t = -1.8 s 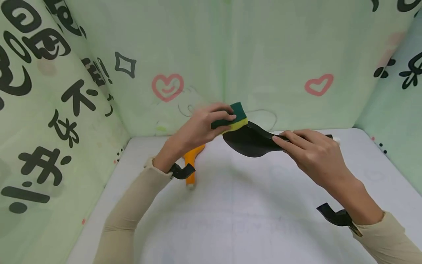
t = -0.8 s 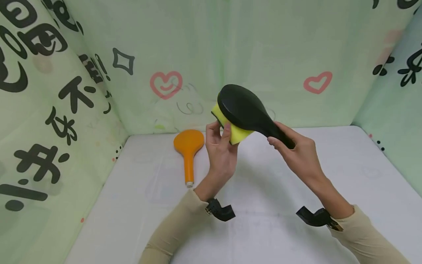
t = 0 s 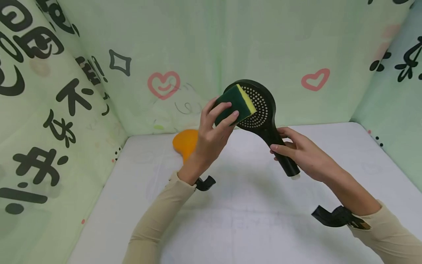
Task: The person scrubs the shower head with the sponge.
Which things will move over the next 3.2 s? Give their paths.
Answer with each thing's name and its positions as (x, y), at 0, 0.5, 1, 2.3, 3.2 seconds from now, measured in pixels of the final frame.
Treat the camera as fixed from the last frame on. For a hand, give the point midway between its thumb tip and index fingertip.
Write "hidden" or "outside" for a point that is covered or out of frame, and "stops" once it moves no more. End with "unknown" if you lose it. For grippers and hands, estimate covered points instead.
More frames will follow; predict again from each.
black shower head: (262, 120) (255, 136) (254, 133) (261, 125) (262, 127)
green and yellow sponge: (236, 105) (236, 103) (224, 102) (226, 135) (223, 122)
left hand: (243, 120) (243, 115) (233, 116) (232, 146) (235, 134)
right hand: (274, 138) (270, 150) (268, 156) (281, 136) (282, 139)

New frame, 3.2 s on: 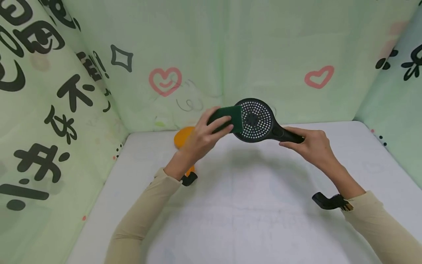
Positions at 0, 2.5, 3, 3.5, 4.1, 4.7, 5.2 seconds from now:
black shower head: (265, 125) (265, 137) (261, 127) (247, 132) (265, 121) (245, 146) (243, 146)
green and yellow sponge: (226, 120) (231, 133) (244, 139) (229, 133) (211, 126) (230, 121) (241, 129)
left hand: (238, 133) (239, 145) (249, 151) unknown
right hand: (285, 137) (291, 143) (283, 138) (276, 140) (290, 134) (273, 147) (269, 143)

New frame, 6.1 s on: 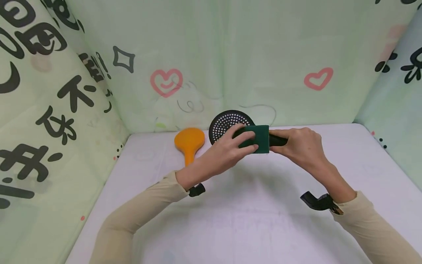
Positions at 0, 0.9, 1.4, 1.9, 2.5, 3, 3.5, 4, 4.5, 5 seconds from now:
black shower head: (245, 126) (249, 143) (252, 138) (260, 131) (257, 118) (247, 123) (240, 127) (250, 131) (249, 141) (252, 132)
green and yellow sponge: (252, 139) (240, 136) (227, 130) (220, 130) (226, 133) (234, 146) (244, 145) (215, 109) (244, 138) (228, 129)
left hand: (257, 150) (245, 146) (235, 142) (229, 141) (220, 129) (232, 124) (229, 124) (222, 116) (246, 149) (234, 141)
right hand: (274, 141) (274, 144) (279, 143) (284, 136) (281, 134) (274, 137) (268, 139) (276, 140) (273, 146) (276, 142)

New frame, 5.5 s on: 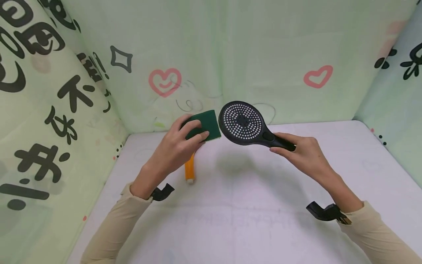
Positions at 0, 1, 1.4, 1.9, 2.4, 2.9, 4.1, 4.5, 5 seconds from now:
black shower head: (253, 128) (244, 131) (246, 144) (246, 142) (243, 130) (234, 125) (224, 136) (223, 140) (225, 141)
green and yellow sponge: (202, 127) (240, 133) (236, 126) (226, 121) (207, 121) (198, 124) stops
left hand: (212, 140) (241, 139) (241, 137) (233, 129) (216, 129) (208, 131) (206, 132) (209, 132) (210, 132)
right hand: (276, 142) (262, 151) (263, 155) (265, 158) (263, 147) (250, 141) (235, 147) (232, 149) (234, 151)

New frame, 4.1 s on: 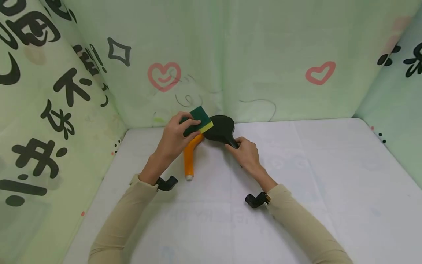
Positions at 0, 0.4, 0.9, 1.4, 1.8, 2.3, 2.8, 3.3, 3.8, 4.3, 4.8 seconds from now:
black shower head: (224, 133) (224, 137) (225, 138) (222, 142) stops
green and yellow sponge: (198, 122) (200, 121) (201, 122) (201, 121) (202, 122) (208, 123) (225, 123) (248, 123) (255, 129) (264, 138) (265, 146)
left hand: (206, 129) (209, 128) (210, 129) (210, 129) (211, 129) (217, 130) (234, 130) (254, 126) (261, 128) (269, 138) (268, 147)
right hand: (235, 143) (232, 146) (234, 147) (230, 150) (228, 150) (239, 145) (275, 137) (303, 134) (312, 133) (312, 136) (314, 138)

